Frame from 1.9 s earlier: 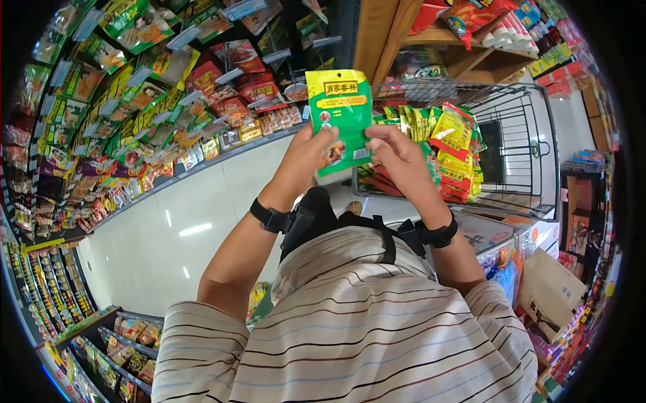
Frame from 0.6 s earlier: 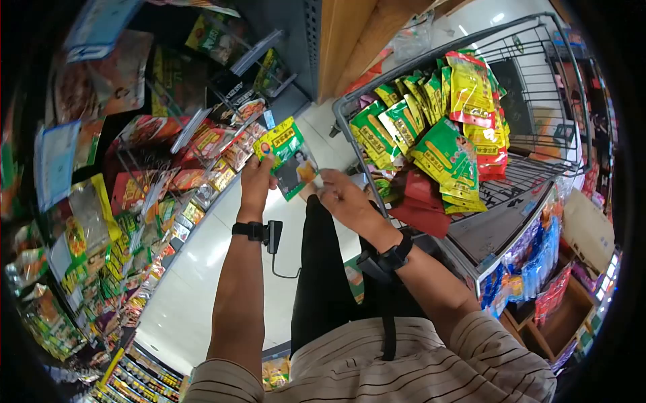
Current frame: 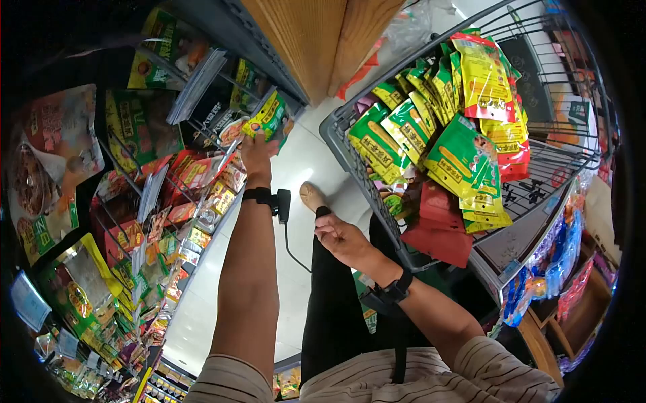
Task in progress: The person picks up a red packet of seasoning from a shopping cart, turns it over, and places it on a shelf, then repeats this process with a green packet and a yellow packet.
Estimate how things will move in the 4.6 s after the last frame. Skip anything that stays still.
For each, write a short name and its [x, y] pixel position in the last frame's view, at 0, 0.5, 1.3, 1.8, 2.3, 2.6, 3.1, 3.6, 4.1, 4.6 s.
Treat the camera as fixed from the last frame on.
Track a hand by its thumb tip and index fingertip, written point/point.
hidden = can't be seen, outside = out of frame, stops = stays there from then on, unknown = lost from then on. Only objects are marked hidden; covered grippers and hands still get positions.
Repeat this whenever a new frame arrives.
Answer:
green and yellow black sesame packet: [268, 121] [264, 106] [263, 102] [262, 102] [265, 101] [263, 99] [265, 99] [266, 98] [265, 97] [260, 95]
left hand: [259, 130]/[261, 130] [253, 119]/[254, 118] [252, 114]/[253, 109] [251, 113]/[252, 108] [255, 119]/[253, 108] [253, 117]/[252, 108] [252, 112]/[252, 107] [247, 110]/[252, 105] [248, 112]/[254, 106] [253, 109]/[254, 102]
right hand: [320, 235]/[316, 226] [320, 240]/[318, 234] stops

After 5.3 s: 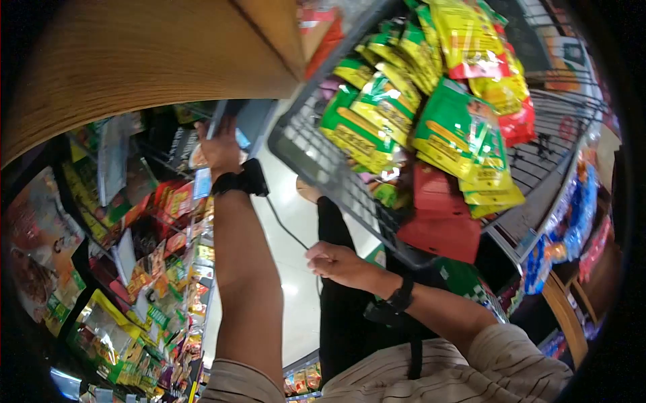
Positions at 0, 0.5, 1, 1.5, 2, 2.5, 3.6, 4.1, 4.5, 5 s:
green and yellow black sesame packet: [451, 127] [451, 127] [448, 123] [436, 110] [432, 106] [429, 104] [580, 111] [492, 383] [515, 344] [505, 343]
left hand: [197, 126]/[209, 114] [250, 176]/[269, 169] [291, 288]/[300, 260] [294, 338]/[304, 306] [299, 348]/[311, 317] [293, 347]/[304, 321] [315, 395]/[319, 350] unknown
right hand: [311, 264]/[306, 260] [408, 286]/[392, 270] [466, 173]/[470, 137] [450, 162]/[450, 132] [450, 151]/[449, 126] [443, 144]/[446, 124] unknown

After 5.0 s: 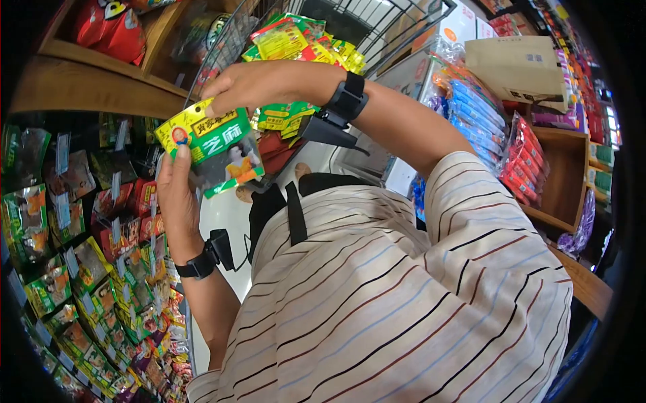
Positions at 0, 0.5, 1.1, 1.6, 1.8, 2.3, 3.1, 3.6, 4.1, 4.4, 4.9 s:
green and yellow black sesame packet: [212, 148] [214, 134] [228, 123] [224, 128] [223, 129] [217, 134] [209, 153] [210, 174] [197, 172] stops
left hand: [181, 147]/[188, 133] [150, 166]/[165, 146] [121, 173]/[159, 122] [80, 219]/[131, 129] [81, 245]/[127, 143] [104, 307]/[134, 186] [179, 208]/[181, 193] [186, 184]/[193, 176] [170, 186]/[177, 175] [165, 189]/[177, 178] [180, 191]/[187, 175]
right hand: [209, 116]/[210, 120] [211, 119]/[211, 120] [220, 106]/[219, 109] [220, 106]/[221, 103] [219, 107]/[219, 109] [208, 113]/[211, 108] [200, 131]/[204, 131] [194, 139]/[199, 135] [211, 162]/[210, 166] [212, 161]/[208, 165] [214, 157]/[211, 162]

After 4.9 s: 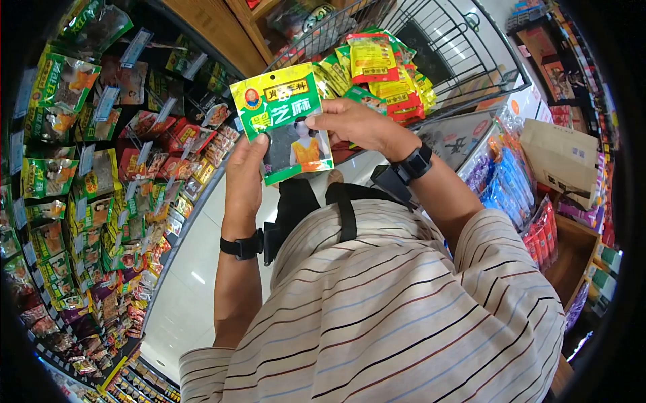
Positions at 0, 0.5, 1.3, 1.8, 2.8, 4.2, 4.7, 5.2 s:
green and yellow black sesame packet: [285, 123] [267, 99] [301, 105] [294, 101] [293, 97] [291, 92] [235, 106] [213, 122]
left hand: [260, 134]/[270, 125] [275, 124]/[272, 114] [280, 130]/[280, 122] [269, 128]/[270, 120] [272, 128]/[269, 119] [245, 132]/[251, 126] [266, 128]/[259, 114] [213, 132]/[218, 126]
right hand: [309, 119]/[299, 123] [301, 104]/[288, 104] [311, 113]/[301, 110] [306, 104]/[293, 111] [307, 113]/[294, 113] [310, 109]/[298, 103] [271, 145]/[257, 116] [241, 121]/[241, 106]

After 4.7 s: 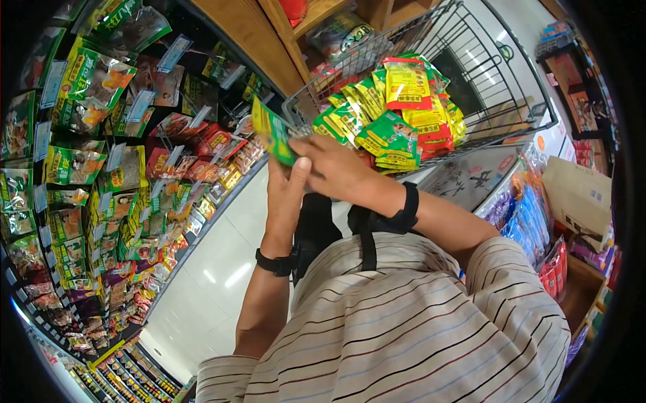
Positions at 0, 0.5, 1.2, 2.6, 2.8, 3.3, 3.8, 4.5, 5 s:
green and yellow black sesame packet: [275, 133] [255, 145] [255, 139] [267, 108] [268, 109] [268, 110] [261, 101] [256, 92] [256, 92]
left hand: [303, 158]/[297, 141] [247, 149]/[253, 143] [242, 136]/[247, 135] [260, 110]/[264, 113] [260, 112]/[264, 115] [265, 121]/[263, 116] [262, 110]/[266, 109] [254, 142]/[262, 141] [269, 147]/[274, 150]
right hand: [305, 173]/[294, 143] [277, 142]/[277, 126] [274, 138]/[278, 129] [280, 153]/[281, 149] [278, 153]/[278, 149] [264, 121]/[269, 114] [265, 98]/[266, 99] [245, 119]/[245, 113] [362, 136]/[368, 123]

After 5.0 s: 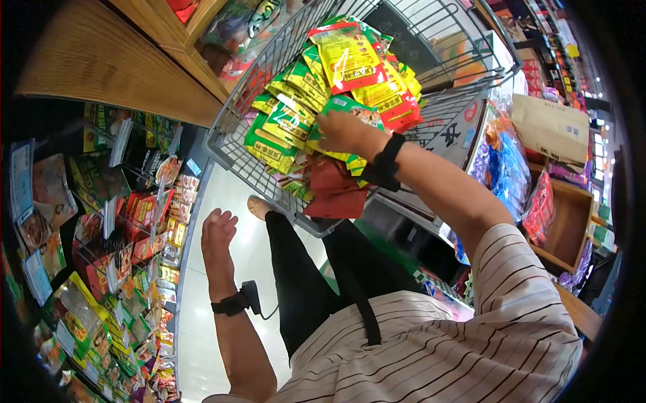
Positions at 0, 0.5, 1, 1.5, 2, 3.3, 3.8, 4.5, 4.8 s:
green and yellow black sesame packet: [343, 123] [339, 122] [333, 120] [300, 179] [246, 198] [188, 215] [185, 207] [200, 185] [201, 179]
left hand: [214, 218]/[219, 211] [233, 235]/[239, 228] [219, 222]/[224, 209] [257, 209]/[265, 194] [220, 232]/[224, 220] [183, 243]/[183, 232] [179, 228]/[178, 217] [176, 197]/[176, 192] [172, 178]/[180, 185]
right hand: [322, 146]/[322, 124] [330, 144]/[330, 132] [355, 116]/[356, 113] [308, 154]/[294, 141] [266, 191]/[252, 195] [214, 230]/[204, 220] [199, 220]/[194, 205] [196, 180]/[195, 183] [205, 168]/[207, 166]

